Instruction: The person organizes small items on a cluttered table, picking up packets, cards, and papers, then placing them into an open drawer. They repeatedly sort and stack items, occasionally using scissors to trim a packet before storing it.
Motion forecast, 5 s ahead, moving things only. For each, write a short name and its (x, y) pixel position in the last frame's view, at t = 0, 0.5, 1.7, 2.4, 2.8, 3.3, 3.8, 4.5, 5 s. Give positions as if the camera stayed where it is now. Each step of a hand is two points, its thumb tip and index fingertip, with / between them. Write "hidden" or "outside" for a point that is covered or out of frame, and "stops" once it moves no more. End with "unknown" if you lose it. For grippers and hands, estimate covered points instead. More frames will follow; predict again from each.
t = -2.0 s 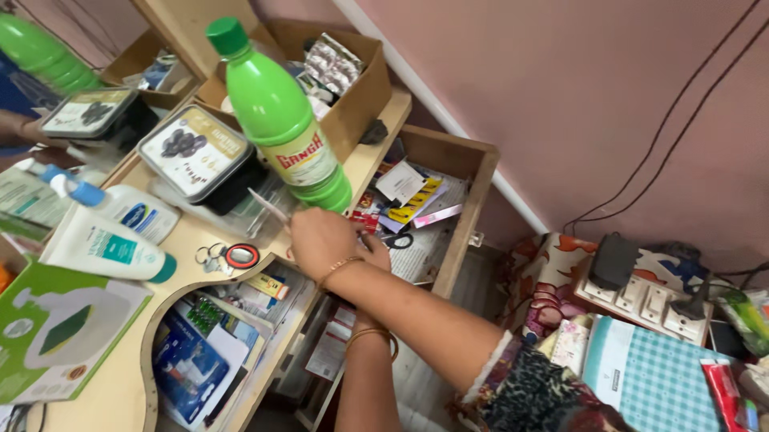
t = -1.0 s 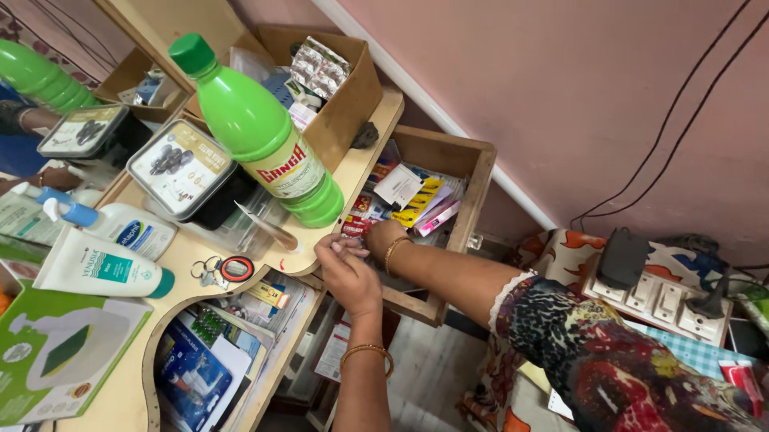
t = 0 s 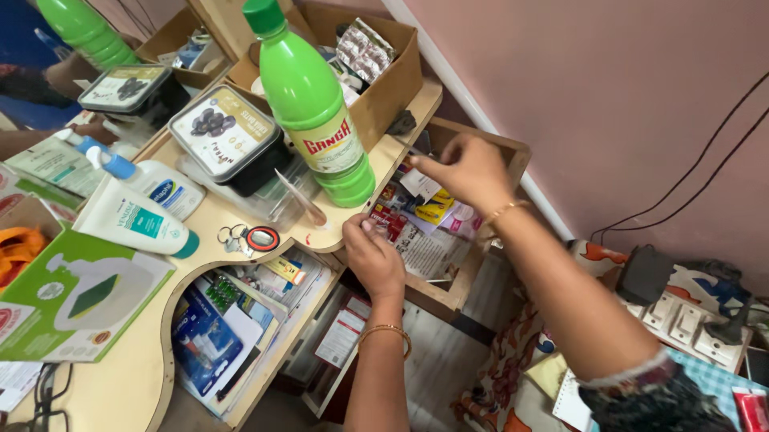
black-handled scissors: (416, 152) (421, 161) (395, 146) stops
pink packet: (463, 220) (463, 220) (463, 220) (463, 220) (463, 204) (464, 187) (464, 172) (450, 172) (456, 168)
yellow packet: (435, 205) hidden (453, 178) (408, 211) stops
white paper card: (421, 184) hidden (439, 165) (434, 199) stops
right hand: (422, 165)/(451, 166) (415, 163)/(419, 159) (438, 223)/(431, 223) (454, 176)/(441, 168) (464, 242)/(468, 222) (475, 212)/(476, 169) (480, 191)/(465, 168) (453, 168)/(439, 169) (447, 173)/(446, 173)

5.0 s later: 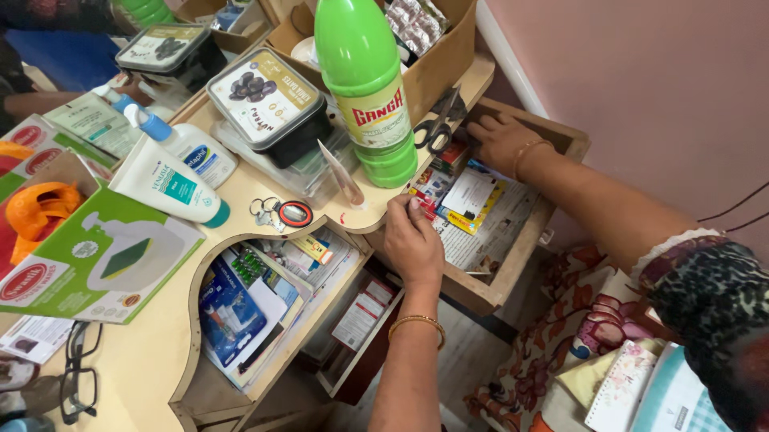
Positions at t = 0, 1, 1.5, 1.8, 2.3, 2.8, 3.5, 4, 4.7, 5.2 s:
yellow packet: (473, 205) (473, 205) (473, 205) (473, 205) (469, 219) (503, 237) (549, 261) stops
blue checkered notebook: (676, 394) (676, 394) (676, 394) (676, 394) (676, 394) (676, 394) (676, 394) outside outside hidden
floral spiral notepad: (619, 386) (619, 386) (619, 386) (619, 386) (619, 386) (619, 386) (619, 386) (642, 382) hidden hidden
left hand: (413, 201)/(413, 201) (415, 201)/(414, 203) (416, 201)/(414, 204) (416, 201)/(415, 201) (417, 202)/(415, 203) (419, 205)/(416, 206) (628, 347)/(623, 347) outside/(657, 396) outside outside
right hand: (492, 162)/(490, 161) (469, 167)/(453, 164) (458, 166)/(438, 169) (473, 157)/(444, 160) (477, 226)/(451, 203) (469, 212)/(474, 186) outside outside outside outside

